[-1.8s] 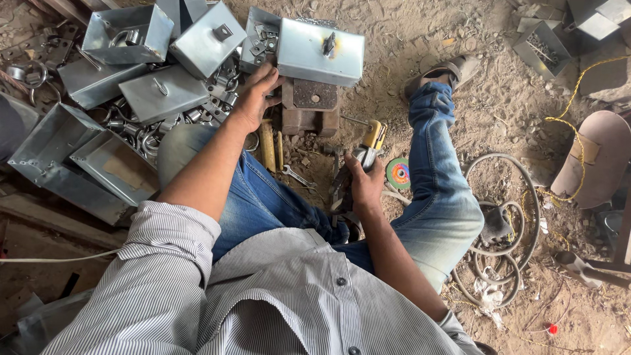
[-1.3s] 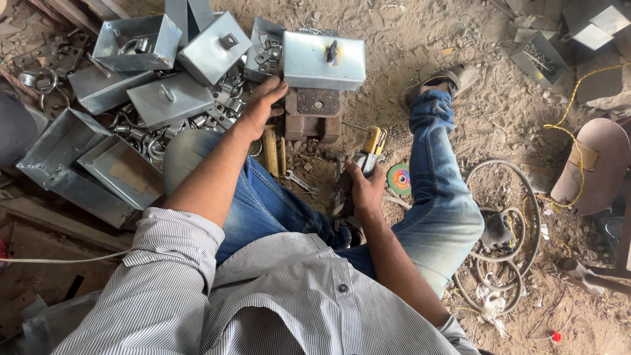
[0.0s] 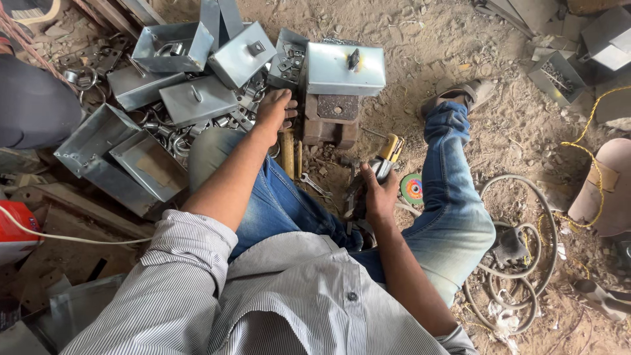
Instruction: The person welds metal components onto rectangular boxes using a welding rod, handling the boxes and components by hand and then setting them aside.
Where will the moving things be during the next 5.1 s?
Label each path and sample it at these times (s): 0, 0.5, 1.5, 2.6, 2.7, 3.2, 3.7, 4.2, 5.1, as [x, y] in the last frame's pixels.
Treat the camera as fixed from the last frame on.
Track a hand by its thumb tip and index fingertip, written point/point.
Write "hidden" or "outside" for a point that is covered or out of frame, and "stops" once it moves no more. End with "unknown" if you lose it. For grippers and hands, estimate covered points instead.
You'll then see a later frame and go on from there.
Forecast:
yellow and black electrode holder with rod: [380, 170] [383, 169] [388, 172] [385, 166] [386, 164] [394, 158] [396, 151] stops
left hand: [290, 93]/[290, 93] [279, 89]/[281, 91] [270, 87]/[271, 89] [256, 74]/[260, 77] [266, 75]/[268, 78] [285, 72]/[289, 67] [290, 79]/[289, 63] [289, 80]/[283, 72] [291, 77]/[287, 76]
right hand: [365, 166]/[370, 168] [364, 168]/[376, 167] [378, 166]/[382, 166] [376, 160]/[380, 160] [376, 159]/[381, 158] [382, 159]/[390, 154] [388, 152]/[392, 151] stops

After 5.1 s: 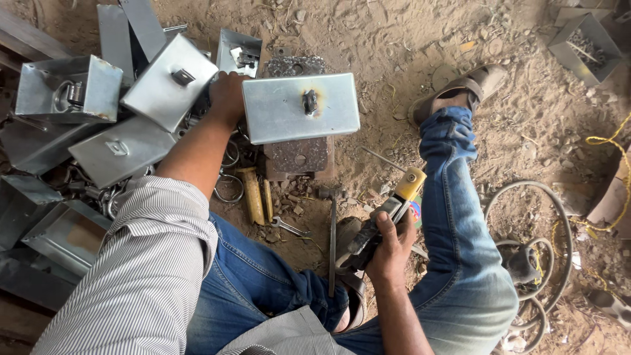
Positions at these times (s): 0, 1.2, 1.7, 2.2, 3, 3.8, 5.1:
yellow and black electrode holder with rod: [392, 209] [388, 214] [390, 230] [391, 226] [387, 249] [381, 237] [320, 179]
small flat metal bracket: hidden [226, 126] [276, 179] [290, 173] [288, 161] [290, 140] [289, 142]
small flat metal bracket: hidden hidden [274, 206] [290, 214] [288, 208] hidden hidden
left hand: [254, 91]/[249, 89] [218, 133]/[221, 129] [263, 171]/[270, 170] [300, 185]/[297, 154] [294, 170]/[292, 161] [292, 151]/[289, 145] [289, 150]/[275, 163]
right hand: [382, 214]/[387, 204] [378, 216]/[383, 209] [375, 230]/[382, 221] [378, 228]/[381, 221] [380, 242]/[382, 231] [344, 254]/[379, 231] [296, 213]/[323, 176]

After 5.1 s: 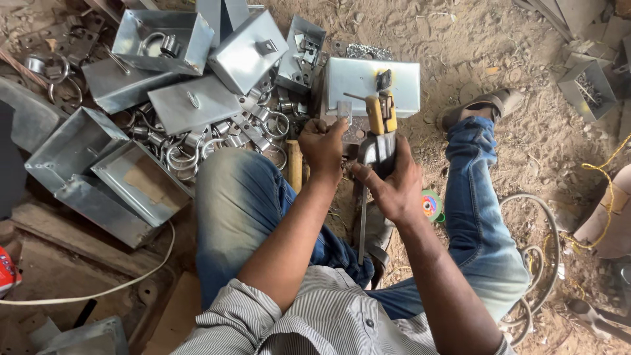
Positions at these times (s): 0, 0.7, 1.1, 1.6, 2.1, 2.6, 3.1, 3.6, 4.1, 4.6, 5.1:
yellow and black electrode holder with rod: [382, 141] [384, 138] [382, 139] [383, 142] [382, 142] [385, 142] [387, 144] [384, 143] [385, 143] [385, 146] [399, 158]
right hand: [357, 167]/[381, 141] [358, 165]/[381, 143] [356, 166]/[380, 143] [359, 168]/[380, 143] [358, 166]/[379, 149] [373, 162]/[382, 146] [363, 169]/[385, 145] [360, 166]/[381, 149] [366, 167]/[383, 142] [360, 170]/[381, 147] [370, 175]/[389, 155]

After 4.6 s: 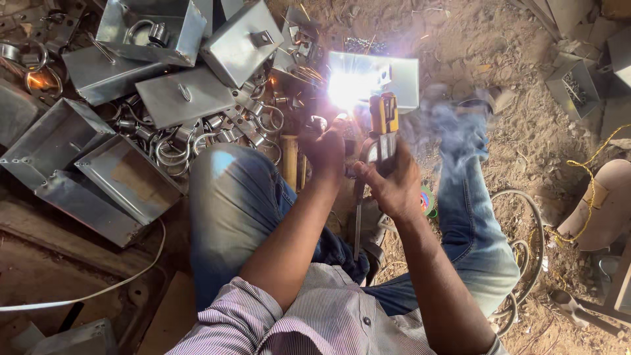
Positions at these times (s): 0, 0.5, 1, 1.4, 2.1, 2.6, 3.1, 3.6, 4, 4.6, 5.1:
yellow and black electrode holder with rod: [383, 141] [398, 153] [383, 152] [377, 148] [376, 150] [396, 155] [348, 168] stops
left hand: [339, 119]/[330, 131] [341, 116]/[322, 131] [342, 166]/[345, 169] [342, 172]/[355, 176] [343, 175]/[352, 175] [352, 178]/[361, 179] [321, 186]/[342, 183] [322, 184]/[342, 180] [323, 183]/[344, 179] [323, 188]/[338, 184] [333, 185]/[341, 183]
right hand: [358, 165]/[378, 142] [367, 171]/[387, 151] [357, 165]/[373, 154] [352, 162]/[369, 155] [350, 165]/[374, 150] [365, 167]/[380, 155] [330, 187]/[358, 161] [327, 188]/[356, 162] [325, 188]/[355, 160] [325, 184]/[338, 168] [327, 187]/[340, 164]

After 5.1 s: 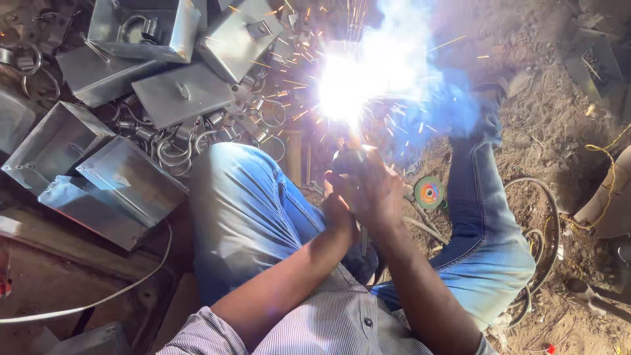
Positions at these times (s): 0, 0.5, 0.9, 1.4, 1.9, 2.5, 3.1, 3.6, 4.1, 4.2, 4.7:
yellow and black electrode holder with rod: [350, 156] [386, 165] [410, 173] [503, 202] [516, 206] [518, 211] [523, 217] [483, 214] [456, 206] [454, 181] [491, 145]
small flat metal bracket: hidden hidden hidden hidden hidden hidden [319, 331] outside hidden hidden hidden
hammer with thin metal handle: [374, 229] [374, 229] [374, 229] [374, 229] [374, 229] [380, 230] outside [79, 336] [197, 281] [205, 251] [192, 229]
left hand: [338, 176]/[347, 174] [341, 171]/[358, 178] [358, 174]/[374, 182] [389, 226]/[381, 224] [372, 254]/[371, 234] [371, 204]/[365, 201] [376, 269]/[378, 285] [87, 324]/[97, 320] [187, 233]/[194, 244] [199, 216]/[201, 230] [191, 229]/[182, 231]
right hand: [332, 179]/[344, 155] [354, 177]/[375, 160] [375, 180]/[398, 167] [478, 197]/[495, 196] [495, 198]/[504, 197] [499, 201]/[513, 200] [501, 207]/[517, 206] [453, 208]/[471, 211] [428, 203]/[446, 200] [430, 183]/[439, 177] [517, 122]/[528, 120]

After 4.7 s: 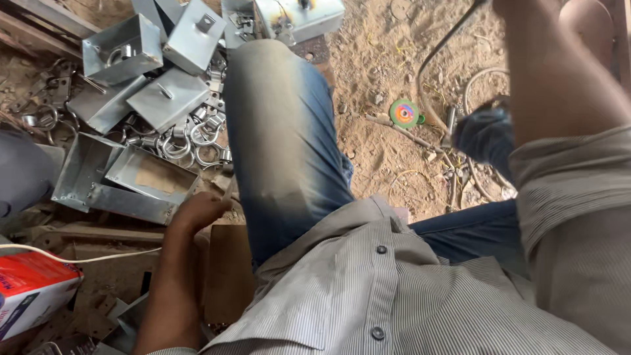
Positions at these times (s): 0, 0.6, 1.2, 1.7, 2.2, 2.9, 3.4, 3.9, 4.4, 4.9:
yellow and black electrode holder with rod: [439, 20] outside outside outside outside outside outside outside outside outside
small flat metal bracket: hidden [165, 199] outside outside outside outside outside outside outside outside
left hand: [230, 206]/[225, 213] [158, 176]/[167, 166] outside outside outside outside outside outside outside outside
right hand: outside outside outside outside outside outside outside outside outside [374, 1]/outside

